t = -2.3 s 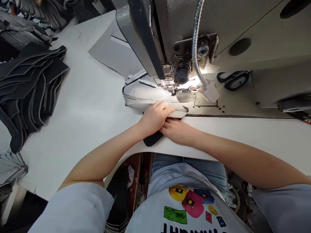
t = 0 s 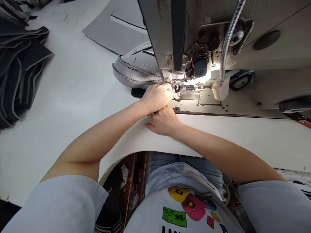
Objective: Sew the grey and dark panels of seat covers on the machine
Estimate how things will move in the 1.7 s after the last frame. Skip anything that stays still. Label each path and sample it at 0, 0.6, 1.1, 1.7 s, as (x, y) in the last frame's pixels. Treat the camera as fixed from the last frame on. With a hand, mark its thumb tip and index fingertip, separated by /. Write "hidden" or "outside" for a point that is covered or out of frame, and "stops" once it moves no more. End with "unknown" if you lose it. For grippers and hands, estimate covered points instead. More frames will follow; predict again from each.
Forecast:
grey seat cover panel with white strips: (136, 57) (136, 56) (135, 51) (136, 40)
dark fabric panel: (139, 93) (140, 94) (140, 90) (146, 94)
left hand: (171, 95)/(173, 97) (171, 96)/(175, 95) (173, 91)/(173, 91) (145, 81)/(142, 59)
right hand: (146, 123)/(150, 110) (183, 104)/(180, 94) (184, 102)/(182, 96) (180, 104)/(180, 101)

